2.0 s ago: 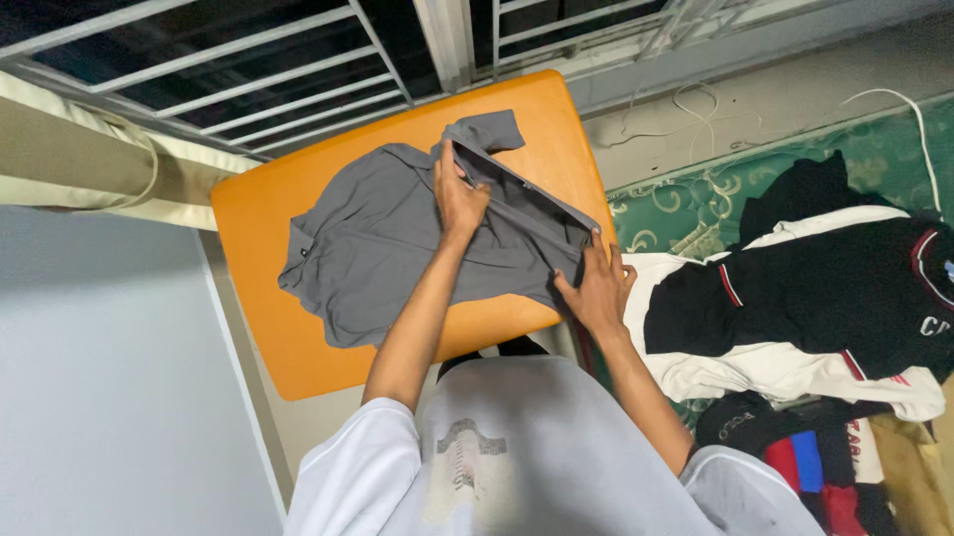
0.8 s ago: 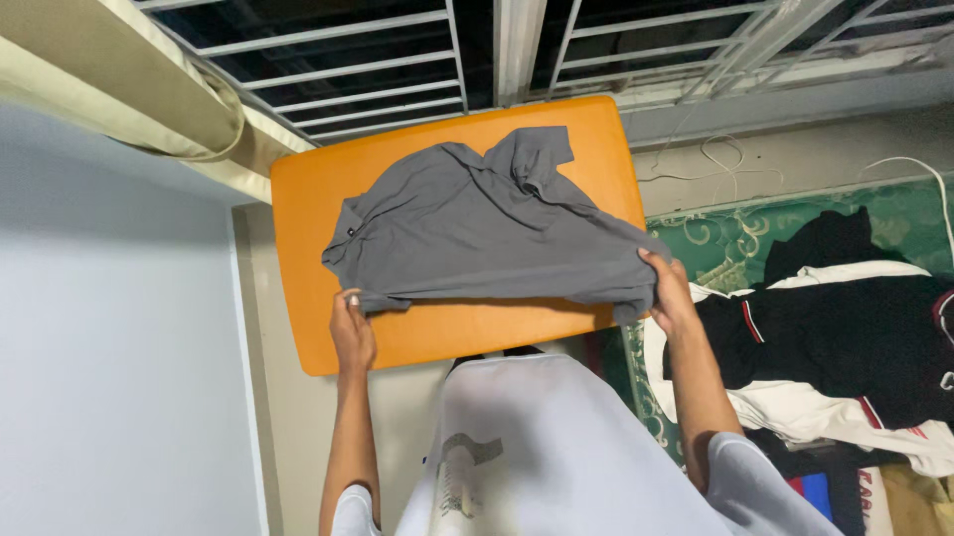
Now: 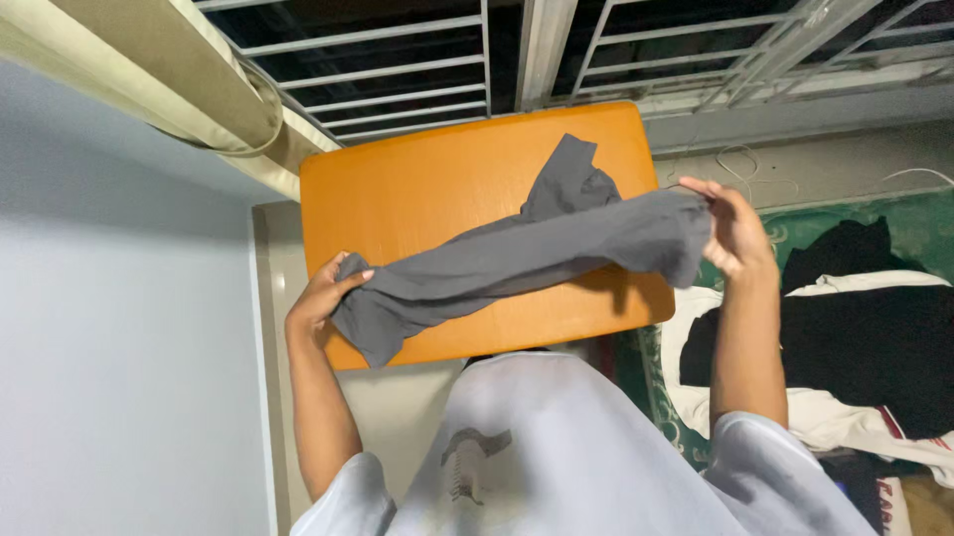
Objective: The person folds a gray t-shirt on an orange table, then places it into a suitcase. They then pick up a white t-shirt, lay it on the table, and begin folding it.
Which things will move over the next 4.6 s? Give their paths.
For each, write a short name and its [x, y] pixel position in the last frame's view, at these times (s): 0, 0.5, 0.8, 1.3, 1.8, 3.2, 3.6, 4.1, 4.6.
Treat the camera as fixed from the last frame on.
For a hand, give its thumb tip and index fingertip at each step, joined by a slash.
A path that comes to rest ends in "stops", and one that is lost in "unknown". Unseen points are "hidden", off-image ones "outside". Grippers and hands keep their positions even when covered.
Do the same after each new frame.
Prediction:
gray t-shirt: [507, 256] [476, 220] [475, 217] [488, 238] [478, 240] [517, 219] [502, 218] [486, 210] [479, 201]
left hand: [370, 272]/[362, 259] [420, 256]/[387, 235] [429, 289]/[401, 266] [453, 242]/[439, 227] [565, 169]/[555, 161] [423, 219]/[399, 197] [419, 232]/[382, 211] [387, 182]/[361, 165] [376, 167]/[344, 150]
right hand: [716, 186]/[683, 182] [603, 203]/[633, 182] [616, 232]/[624, 227] [645, 218]/[644, 220] [623, 263]/[627, 263] [682, 244]/[729, 239] [514, 265]/[535, 217] [493, 252]/[524, 201] [494, 252]/[524, 208]

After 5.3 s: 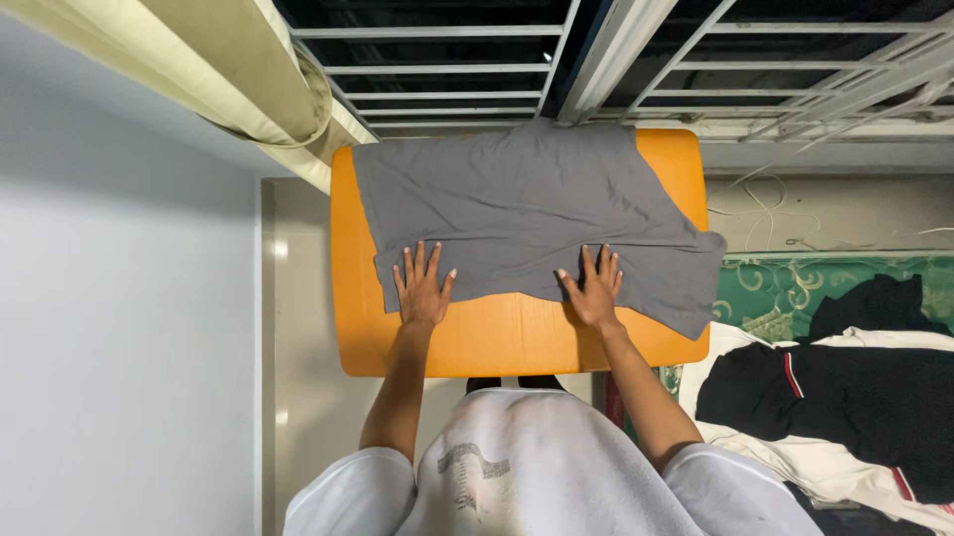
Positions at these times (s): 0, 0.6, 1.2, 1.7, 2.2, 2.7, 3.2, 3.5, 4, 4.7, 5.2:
gray t-shirt: [525, 216] [527, 222] [527, 244] [533, 263] [532, 268] [531, 264] [524, 266] [524, 254] [522, 247] [516, 233] [523, 229]
left hand: [453, 273]/[436, 245] [409, 298]/[401, 302] [405, 302]/[388, 305] [397, 320]/[380, 318] [376, 346]/[362, 357] [448, 328]/[414, 311] [455, 330]/[419, 315] [472, 274]/[446, 247] [503, 216]/[483, 195] [626, 213]/[631, 206] [676, 191]/[691, 163]
right hand: [562, 276]/[588, 248] [679, 307]/[701, 316] [688, 305]/[682, 309] [690, 334]/[685, 323] [682, 367]/[679, 355] [640, 339]/[679, 309] [609, 355]/[651, 318] [636, 277]/[677, 256] [650, 269]/[668, 266] [660, 287]/[662, 295] [678, 288]/[705, 288]

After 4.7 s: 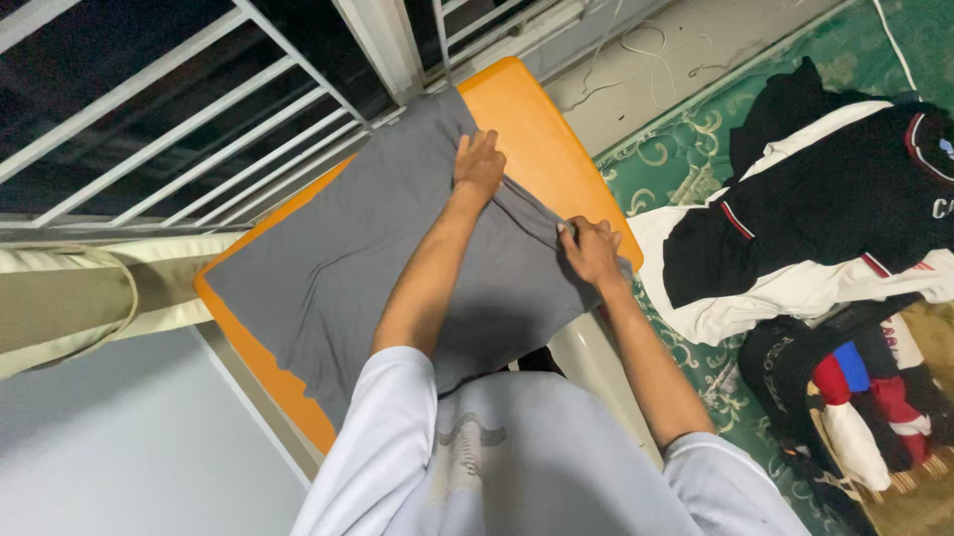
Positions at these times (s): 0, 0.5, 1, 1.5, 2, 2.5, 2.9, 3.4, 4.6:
left hand: [495, 173]/[496, 163] [518, 135]/[514, 101] [402, 251]/[373, 234] [334, 287]/[299, 274] [309, 275]/[253, 266] [296, 273]/[253, 268] [377, 343]/[345, 338] [372, 365]/[340, 354] [551, 201]/[548, 157]
right hand: [559, 231]/[567, 234] [574, 224]/[601, 207] [524, 237]/[537, 209] [500, 167]/[521, 131] [455, 183]/[471, 130] [463, 187]/[476, 150] [519, 252]/[537, 213] [574, 244]/[595, 211] [563, 207]/[569, 181]

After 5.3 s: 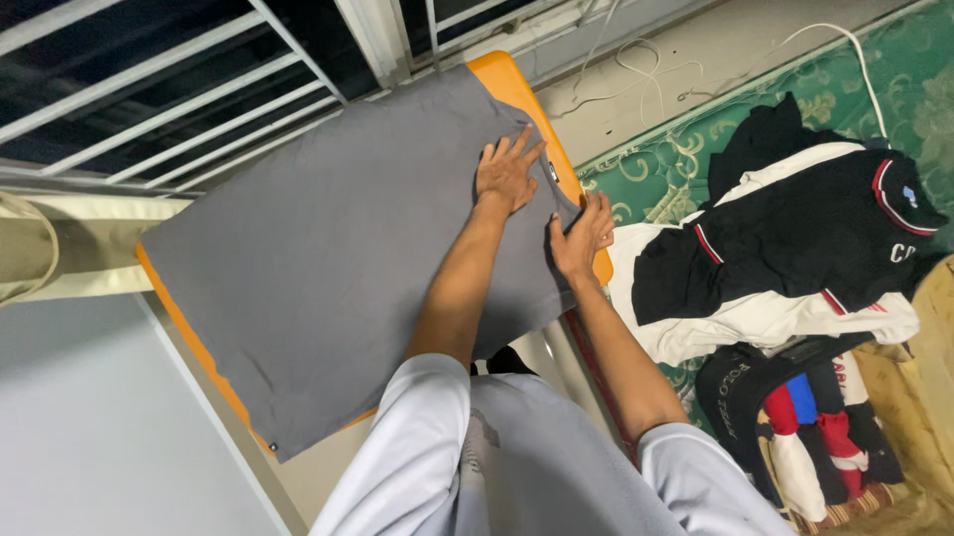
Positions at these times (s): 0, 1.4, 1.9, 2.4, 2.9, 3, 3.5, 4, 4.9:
gray t-shirt: [365, 253] [383, 274] [388, 276] [398, 272] [390, 284] [390, 283] [391, 281] [393, 279] [401, 290]
left hand: [531, 183]/[542, 139] [339, 425]/[303, 418] [296, 444]/[299, 455] [287, 454]/[293, 448] [287, 448]/[288, 445] [290, 450]/[290, 446] [278, 458]/[268, 453] [297, 467]/[284, 465] [295, 477]/[276, 481]
right hand: [555, 217]/[590, 191] [543, 293]/[552, 252] [555, 303]/[615, 289] [577, 307]/[582, 309] [595, 304]/[587, 296] [596, 304]/[585, 294] [603, 294]/[602, 289] [591, 308]/[595, 310] [610, 338]/[600, 332]

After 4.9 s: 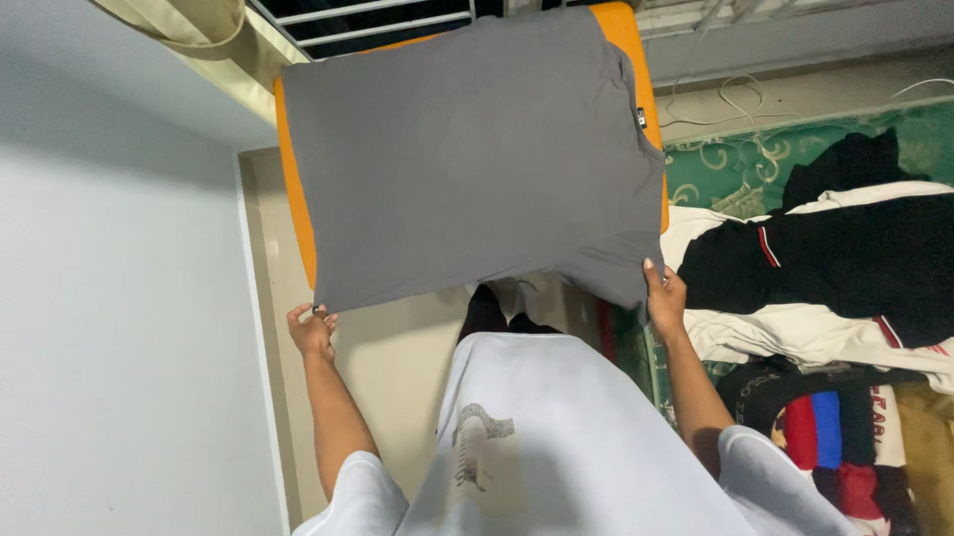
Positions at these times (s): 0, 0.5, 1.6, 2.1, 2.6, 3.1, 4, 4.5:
gray t-shirt: [474, 164] [471, 153] [463, 122] [457, 114] [451, 110] [457, 114] [442, 111] [444, 113]
left hand: [324, 307]/[308, 305] [289, 275]/[263, 274] [308, 176]/[299, 171] [296, 149]/[295, 171] [330, 190]/[298, 187] [309, 186]/[309, 189] [322, 219]/[305, 217] [314, 219]/[313, 228]
right hand: [648, 263]/[639, 263] [661, 227]/[656, 224] [655, 84]/[642, 85] [656, 53]/[635, 73] [577, 150]/[594, 133] [552, 184]/[568, 159] [355, 157]/[353, 146] [326, 145]/[327, 141]

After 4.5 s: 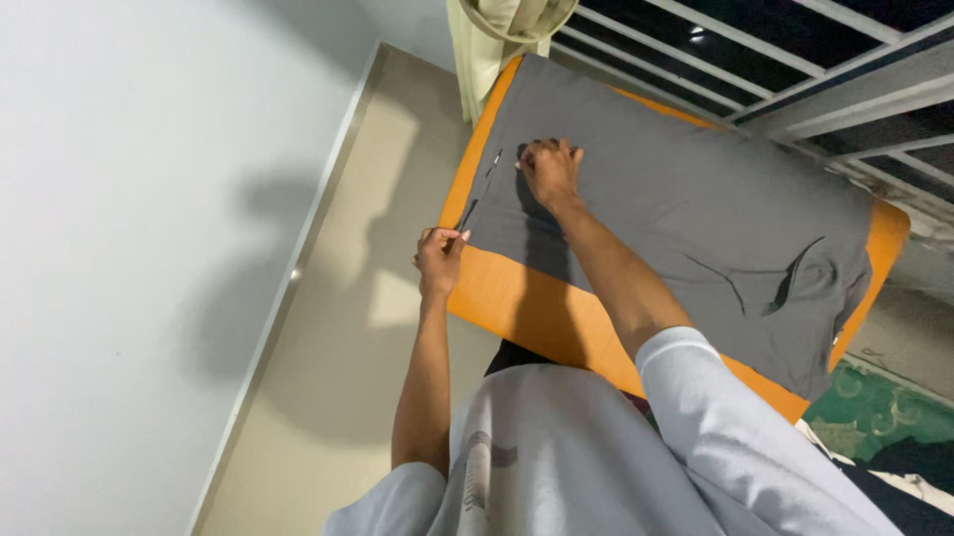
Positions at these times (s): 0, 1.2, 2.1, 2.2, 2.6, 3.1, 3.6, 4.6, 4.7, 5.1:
gray t-shirt: [663, 220] [663, 225] [642, 252] [641, 250] [653, 246] stops
left hand: [468, 237]/[460, 242] [567, 251]/[564, 214] [785, 298]/[767, 266] [800, 297]/[783, 261] [844, 256]/[827, 249] [830, 240]/[820, 224] [732, 310]/[738, 284] [575, 301]/[572, 265] [556, 283]/[542, 250] [540, 265]/[519, 224]
right hand: [521, 166]/[525, 161] [735, 341]/[787, 343] [784, 417]/[803, 416] [782, 417]/[801, 414] [783, 415]/[796, 414] [810, 408]/[816, 410] [760, 371]/[789, 363] [672, 353]/[705, 324] stops

